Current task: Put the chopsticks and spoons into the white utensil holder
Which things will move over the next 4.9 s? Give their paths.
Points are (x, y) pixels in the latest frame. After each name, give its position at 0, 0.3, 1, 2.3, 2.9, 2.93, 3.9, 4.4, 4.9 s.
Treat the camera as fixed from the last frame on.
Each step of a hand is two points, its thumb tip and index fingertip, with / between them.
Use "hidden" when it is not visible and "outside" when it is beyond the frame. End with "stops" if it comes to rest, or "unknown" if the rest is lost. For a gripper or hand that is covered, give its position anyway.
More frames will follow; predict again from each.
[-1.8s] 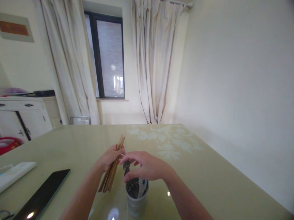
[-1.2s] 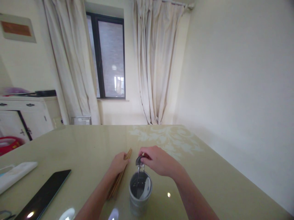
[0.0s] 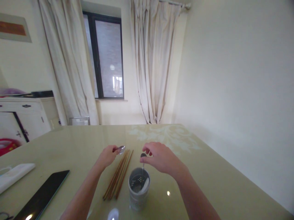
white utensil holder: (139, 189) (139, 189) (139, 189) (139, 189) (139, 189) (139, 189) (141, 185) (128, 168) (123, 166)
white ceramic spoon: (145, 186) (145, 186) (145, 186) (145, 177) (123, 138) (121, 141) (116, 154) (112, 164) (112, 164)
metal spoon: (117, 152) (113, 167) (111, 169) (111, 169) (111, 169) (111, 169) hidden hidden hidden
metal spoon: (143, 164) (144, 166) (123, 135) (113, 164) (111, 166) (111, 166) hidden hidden hidden
left hand: (124, 148)/(119, 153) (119, 157)/(117, 160) (125, 136)/(126, 140) (119, 147)/(119, 150) (126, 137)/(125, 142) (124, 139)/(123, 144) (123, 145)/(126, 145) (133, 166)/(124, 150) (127, 165)/(116, 149)
right hand: (141, 158)/(144, 155) (145, 153)/(146, 160) (144, 153)/(148, 147) (155, 163)/(151, 167) (153, 146)/(151, 143) (154, 150)/(152, 148) (140, 199)/(141, 169) (141, 187)/(144, 161) (145, 175)/(149, 174)

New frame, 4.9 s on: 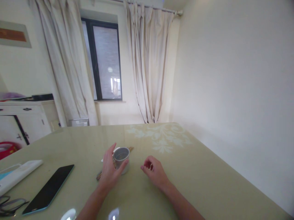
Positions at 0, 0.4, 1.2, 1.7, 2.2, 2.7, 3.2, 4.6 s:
white utensil holder: (122, 159) (122, 160) (123, 159) (145, 174) (145, 180) stops
wooden chopstick: hidden hidden hidden hidden hidden hidden (127, 163) (148, 160)
left hand: (125, 159)/(116, 145) (141, 179)/(139, 188) (127, 157)/(116, 147) (150, 190)/(147, 164) (116, 164)/(117, 167) (117, 166)/(118, 168) (121, 165)/(122, 169) (118, 165)/(118, 167)
right hand: (142, 167)/(145, 167) (140, 180)/(145, 185) (143, 168)/(150, 175) (153, 151)/(150, 160) (153, 153)/(141, 166) (151, 156)/(143, 166) (154, 153)/(142, 165) (148, 157)/(146, 158)

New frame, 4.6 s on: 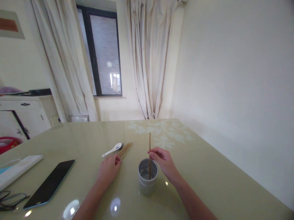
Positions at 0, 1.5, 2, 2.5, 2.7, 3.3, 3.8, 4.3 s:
wooden chopstick: hidden (153, 154) (147, 156) (147, 156) (147, 156) hidden hidden hidden
wooden chopstick: hidden hidden (126, 156) (145, 154) (146, 155) (160, 148) (151, 156) hidden
left hand: (119, 160)/(119, 162) (116, 159)/(117, 161) (120, 160)/(121, 163) (138, 161)/(140, 160) (140, 163)/(144, 160) (140, 161)/(145, 160) (131, 154)/(134, 156) (114, 159)/(115, 161)
right hand: (149, 152)/(148, 154) (153, 150)/(153, 153) (149, 152)/(148, 157) (147, 153)/(145, 156) (148, 151)/(147, 154) (162, 143)/(161, 145) (154, 150)/(154, 156) (150, 155)/(150, 159)

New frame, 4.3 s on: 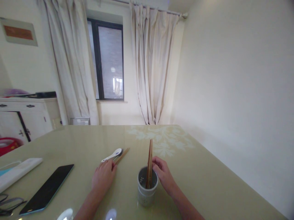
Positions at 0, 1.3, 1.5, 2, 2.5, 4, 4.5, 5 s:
wooden chopstick: hidden (167, 151) (170, 152) (152, 161) (150, 165) hidden hidden hidden
wooden chopstick: hidden hidden hidden hidden hidden (145, 161) (167, 153) (152, 164)
left hand: (113, 165)/(113, 168) (132, 161)/(135, 164) (135, 164)/(140, 167) (122, 162)/(123, 163) (112, 166)/(113, 169) (137, 166)/(139, 168) (139, 168)/(145, 168) (141, 170)/(147, 168)
right hand: (150, 163)/(150, 167) (172, 145)/(170, 147) (176, 146)/(174, 146) (152, 159)/(150, 162) (155, 153)/(150, 162) (149, 156)/(148, 157) (173, 147)/(171, 145) (151, 160)/(151, 160)

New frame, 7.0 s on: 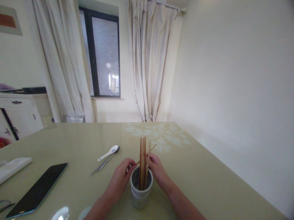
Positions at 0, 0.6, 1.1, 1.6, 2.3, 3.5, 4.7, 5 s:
white ceramic spoon: (109, 153) (109, 153) (109, 153) (110, 151) (116, 141) (139, 178) (134, 182) (134, 182)
metal spoon: (107, 159) (107, 159) (107, 159) hidden hidden (115, 153) (142, 160) (152, 151)
wooden chopstick: (141, 160) (161, 153) (148, 163) (149, 161) (150, 161) hidden hidden hidden
left hand: (136, 165)/(136, 168) (138, 165)/(141, 163) (140, 166)/(143, 163) (111, 153)/(112, 153) (108, 147)/(108, 151) (107, 158)/(108, 160) (131, 169)/(137, 164) (122, 154)/(124, 150)
right hand: (142, 155)/(140, 160) (166, 145)/(163, 146) (144, 162)/(146, 165) (144, 161)/(146, 165) unknown

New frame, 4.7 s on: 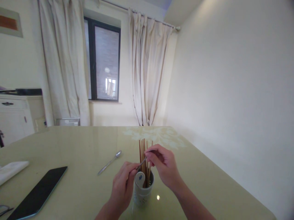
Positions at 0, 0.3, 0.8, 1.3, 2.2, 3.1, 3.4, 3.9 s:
white utensil holder: (143, 190) (143, 190) (143, 190) (143, 190) (143, 184) (142, 178) (141, 179) (142, 171)
white ceramic spoon: (140, 180) (140, 180) (140, 180) (140, 180) (140, 180) (143, 168) (141, 168) (140, 162)
metal spoon: (110, 163) (110, 163) (115, 159) (138, 158) (151, 158) (155, 159) (154, 159) (149, 157)
metal spoon: (144, 161) (153, 152) (139, 163) (138, 161) (137, 158) (142, 156) (141, 156) (140, 151)
left hand: (134, 169)/(140, 165) (123, 157)/(124, 153) (110, 162)/(110, 165) (132, 167)/(133, 167) (140, 168)/(136, 156) (148, 184)/(139, 155) (146, 191)/(143, 162) (142, 186)/(141, 164)
right hand: (148, 151)/(147, 153) (158, 137)/(156, 141) (139, 157)/(137, 159) (143, 150)/(139, 148) (152, 152)/(153, 157) (146, 158)/(150, 158) (145, 158)/(148, 158) (136, 179)/(140, 158)

